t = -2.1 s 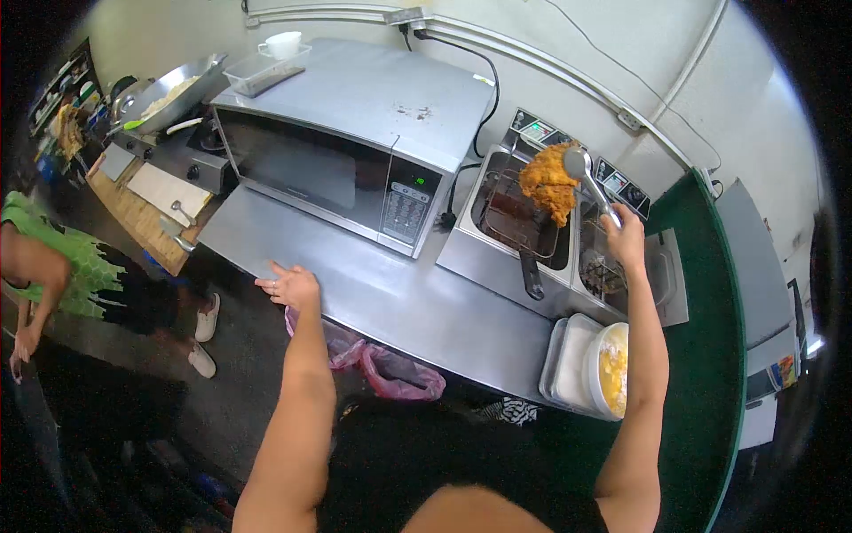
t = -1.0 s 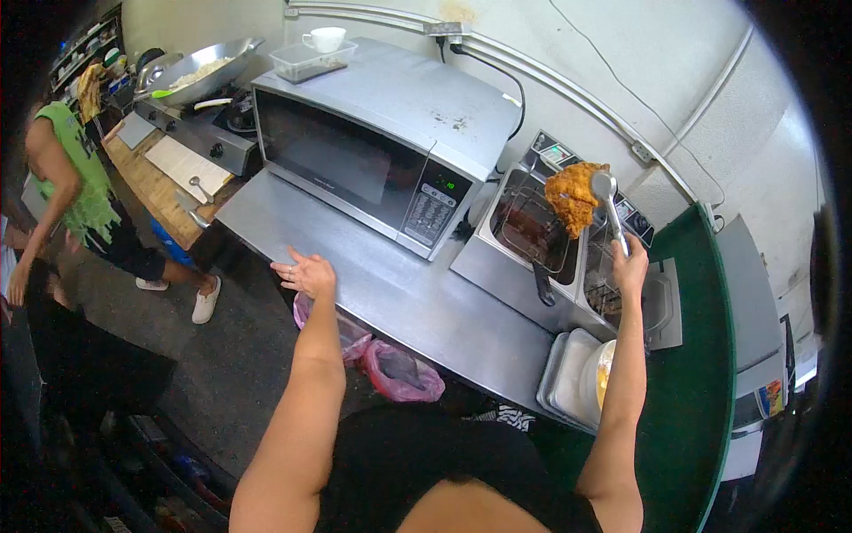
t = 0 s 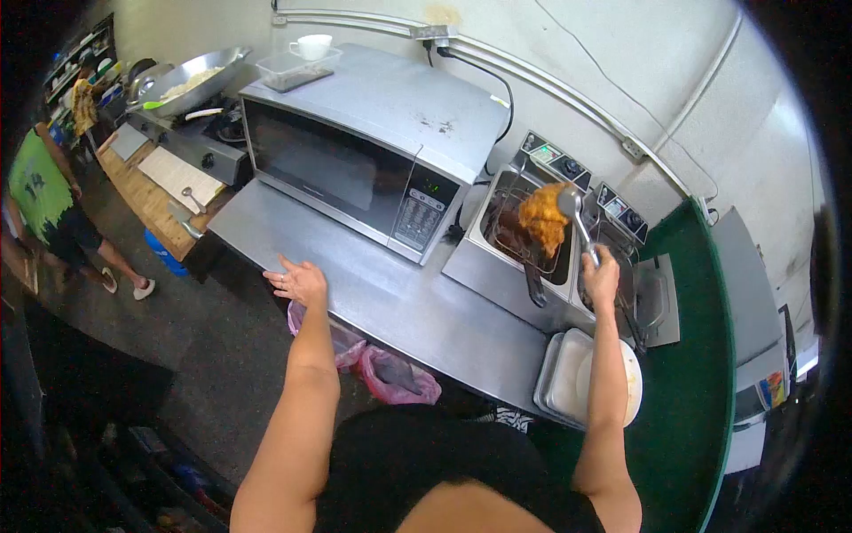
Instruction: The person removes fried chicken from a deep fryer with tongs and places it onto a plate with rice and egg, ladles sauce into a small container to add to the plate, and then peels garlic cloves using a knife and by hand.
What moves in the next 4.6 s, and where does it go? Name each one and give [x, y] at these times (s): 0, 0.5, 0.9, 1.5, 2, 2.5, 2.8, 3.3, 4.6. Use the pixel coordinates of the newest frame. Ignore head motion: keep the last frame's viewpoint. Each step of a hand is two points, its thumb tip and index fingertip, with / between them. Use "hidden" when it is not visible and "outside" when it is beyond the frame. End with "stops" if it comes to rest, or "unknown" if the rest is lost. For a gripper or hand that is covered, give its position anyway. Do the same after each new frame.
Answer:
fried chicken piece: [543, 216] [564, 177] [557, 206] [549, 216] [541, 207] [555, 203] [559, 212] [341, 34] hidden
metal tongs: [580, 224] [607, 195] [595, 213] [580, 188] [579, 206] [589, 192] [588, 195] [493, 3] hidden
left hand: [302, 264]/[275, 257] [302, 264]/[276, 257] [304, 264]/[277, 259] [283, 369]/[258, 370] [274, 466]/[259, 470] [272, 466]/[255, 467] [269, 478]/[253, 479] [257, 492]/[242, 494] outside
right hand: [587, 256]/[597, 247] [613, 231]/[623, 221] [605, 248]/[616, 238] [588, 222]/[593, 210] [593, 228]/[600, 217] [605, 224]/[613, 210] [610, 231]/[616, 216] [577, 77]/[573, 41] unknown

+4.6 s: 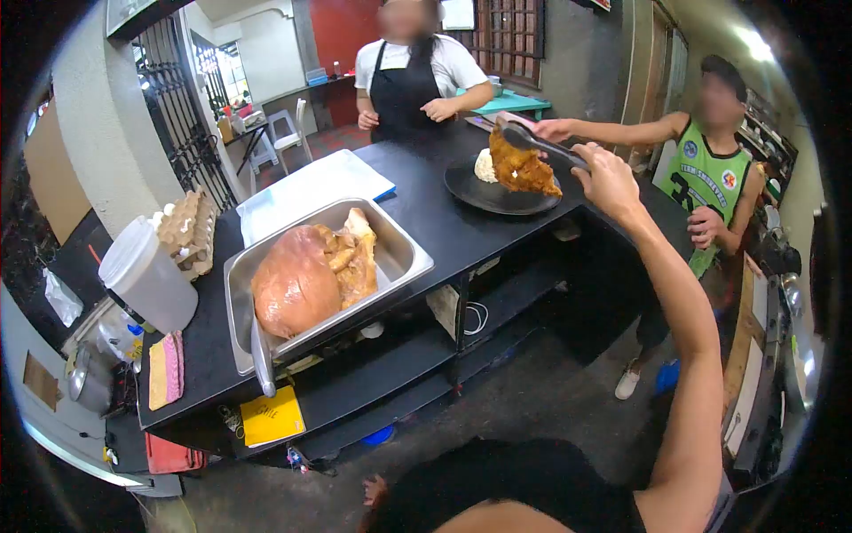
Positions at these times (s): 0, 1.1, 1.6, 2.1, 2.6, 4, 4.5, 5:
fried chicken piece: [522, 167] [481, 182] [508, 191] [508, 191] [508, 191] [508, 191] [508, 191] hidden
metal tongs: [546, 147] [483, 188] [513, 140] [681, 313] hidden hidden hidden hidden
left hand: [378, 475]/[365, 481] [379, 471]/[361, 476] [383, 469]/[364, 473] [395, 454]/[377, 449] [481, 451]/[475, 438] outside outside [297, 527]/[297, 525]
right hand: [579, 171]/[578, 153] [508, 193]/[511, 189] [546, 158]/[556, 148] [675, 368]/[665, 360] unknown

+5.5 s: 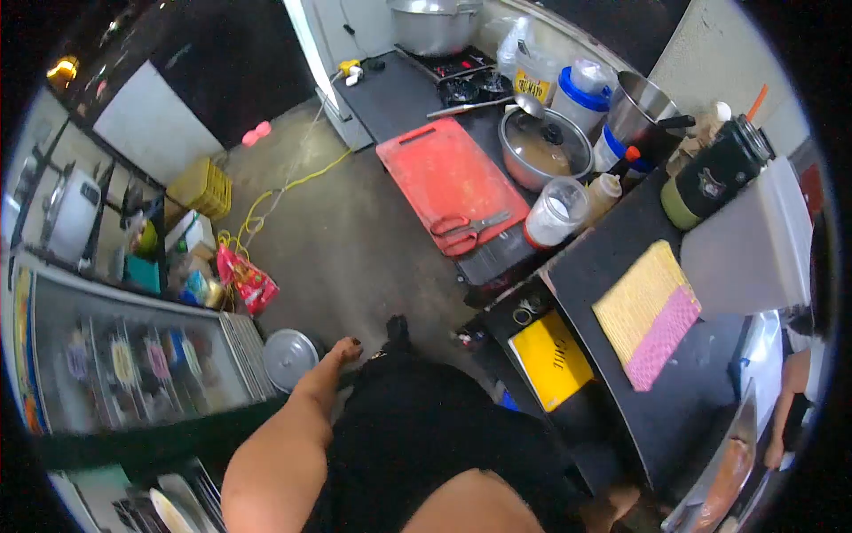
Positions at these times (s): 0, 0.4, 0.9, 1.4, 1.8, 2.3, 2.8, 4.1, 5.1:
small black sauce cup: hidden [490, 403] [448, 160] stops
white measuring scoop: hidden [515, 110] [515, 110] [515, 110] [517, 111] [541, 117] [483, 114] [523, 163] [547, 196]
long metal ladle: [493, 105] [493, 105] [493, 105] [493, 105] [493, 105] [493, 105] [493, 105] [474, 111] [476, 112]
left hand: [361, 350]/[359, 349] [332, 264]/[334, 264] [403, 140]/[404, 139] [420, 83]/[421, 79] [509, 93]/[516, 90] [529, 101]/[530, 99] [456, 90]/[464, 85] [462, 110]/[469, 106] [554, 132]/[560, 131]
right hand: [624, 482]/[625, 487] [499, 409]/[493, 408] [454, 167]/[456, 171] [547, 109]/[569, 112] [611, 183]/[626, 163] [493, 93]/[525, 87] [475, 99]/[469, 93] [488, 139]/[482, 143] [501, 166]/[515, 164]

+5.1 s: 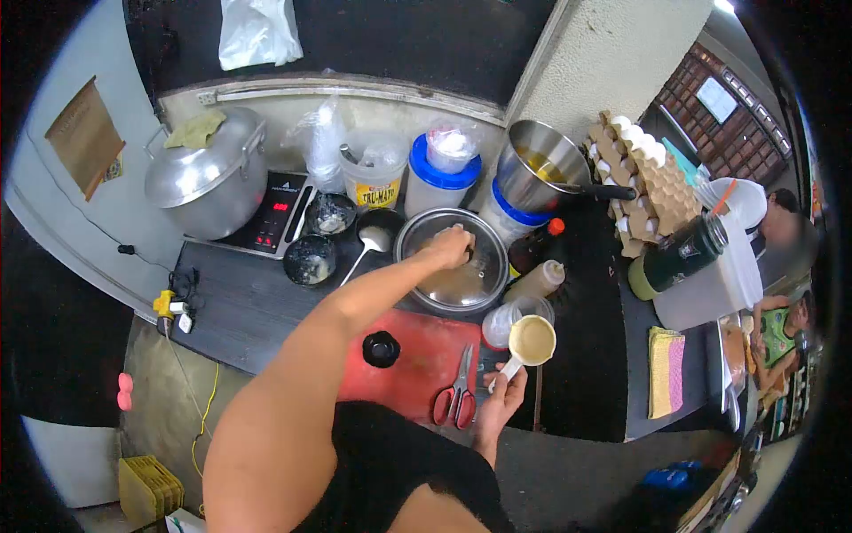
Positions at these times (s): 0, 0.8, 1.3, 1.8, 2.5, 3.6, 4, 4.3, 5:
white measuring scoop: [530, 342] [473, 257] [431, 272] [441, 262] [413, 324] [398, 338] [398, 340] [407, 331] [458, 280]
glass pot lid with black knob: [453, 259] [322, 275] [307, 304] [330, 300] [313, 294] [301, 289] [303, 290] [305, 294] [320, 288]
left hand: [466, 254]/[467, 244] [306, 273]/[315, 270] [289, 302]/[298, 298] [315, 304]/[321, 297] [297, 288]/[310, 282] [285, 284]/[298, 279] [288, 286]/[300, 282] [290, 287]/[305, 283] [300, 283]/[317, 277]
right hand: [503, 374]/[510, 360] [476, 267]/[478, 268] [444, 281]/[442, 276] [463, 284]/[454, 275] [432, 353]/[428, 342] [414, 364]/[411, 348] [417, 365]/[412, 350] [419, 360]/[415, 350] [466, 322]/[466, 296]

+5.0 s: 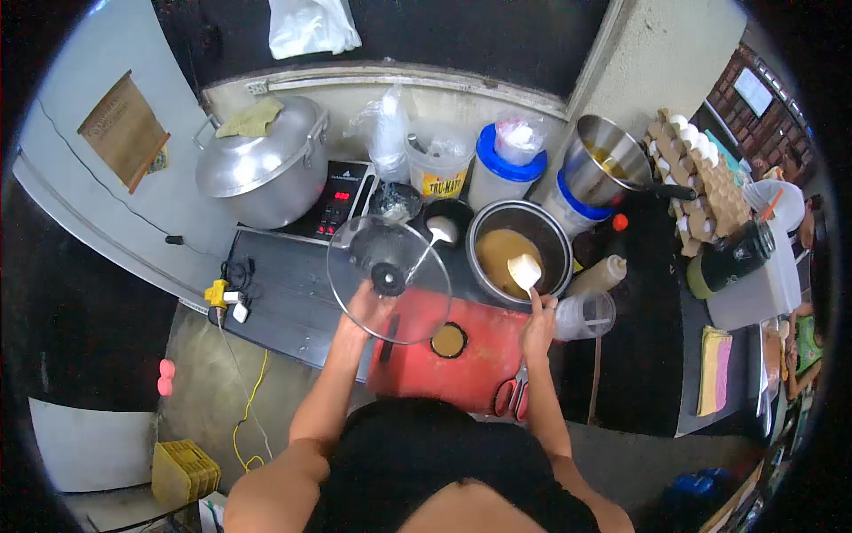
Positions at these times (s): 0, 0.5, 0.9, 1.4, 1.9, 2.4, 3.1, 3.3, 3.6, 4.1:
small black sauce cup: [447, 340] [447, 340] [447, 340] [447, 340] [447, 340] [447, 340] [457, 343] [485, 368] [560, 439] [643, 503]
white measuring scoop: [524, 272] [536, 270] [569, 276] [587, 278] [481, 206] [449, 215] [455, 217] [455, 217] [455, 217] hidden
glass pot lid with black knob: [389, 278] [475, 227] [523, 239] [521, 250] stops
left hand: [371, 273]/[389, 267] [465, 215]/[470, 211] [523, 224]/[525, 211] [535, 246]/[537, 234] [479, 265]/[484, 250] [428, 349]/[429, 303] [458, 363]/[466, 311] [487, 389]/[504, 337] [559, 465]/[593, 419] [638, 521]/[675, 492]
right hand: [534, 314]/[536, 289] [544, 313]/[547, 288] [563, 311]/[573, 297] [587, 309]/[594, 294] [495, 233]/[491, 210] [451, 241]/[448, 225] [492, 440]/[503, 427] [506, 466]/[521, 455] [545, 508]/[559, 501] outside

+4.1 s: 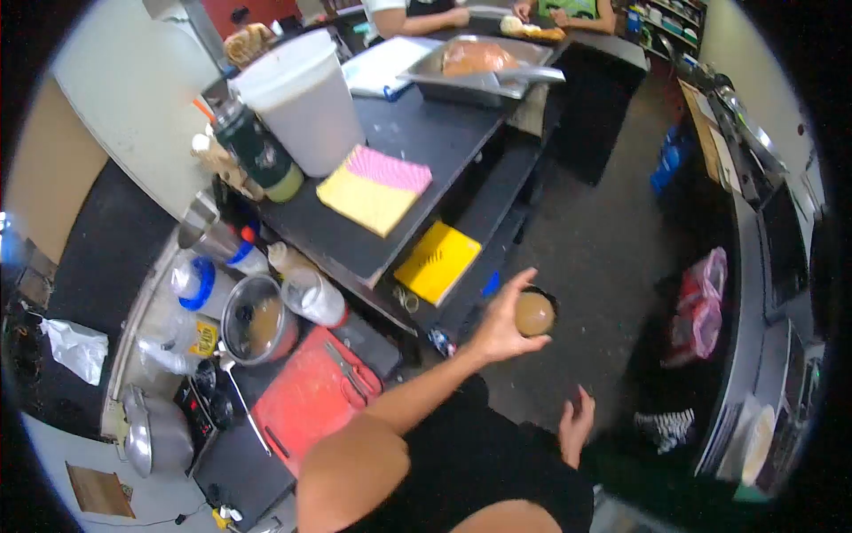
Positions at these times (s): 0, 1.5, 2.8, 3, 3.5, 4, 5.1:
small black sauce cup: [534, 313] [598, 39] [560, 18] [561, 21] [554, 25] [555, 25] [574, 11]
left hand: [545, 336]/[531, 270] [611, 45]/[582, 23] [569, 23]/[549, 9] [570, 27]/[550, 13] [560, 31]/[542, 15] [563, 29]/[542, 12] [596, 143]/[578, 146]
right hand: [570, 405]/[581, 387] [682, 221]/[689, 216] [612, 104]/[606, 99] [612, 105]/[606, 102] [612, 105]/[606, 102] [610, 110]/[603, 106] [600, 90]/[595, 88]

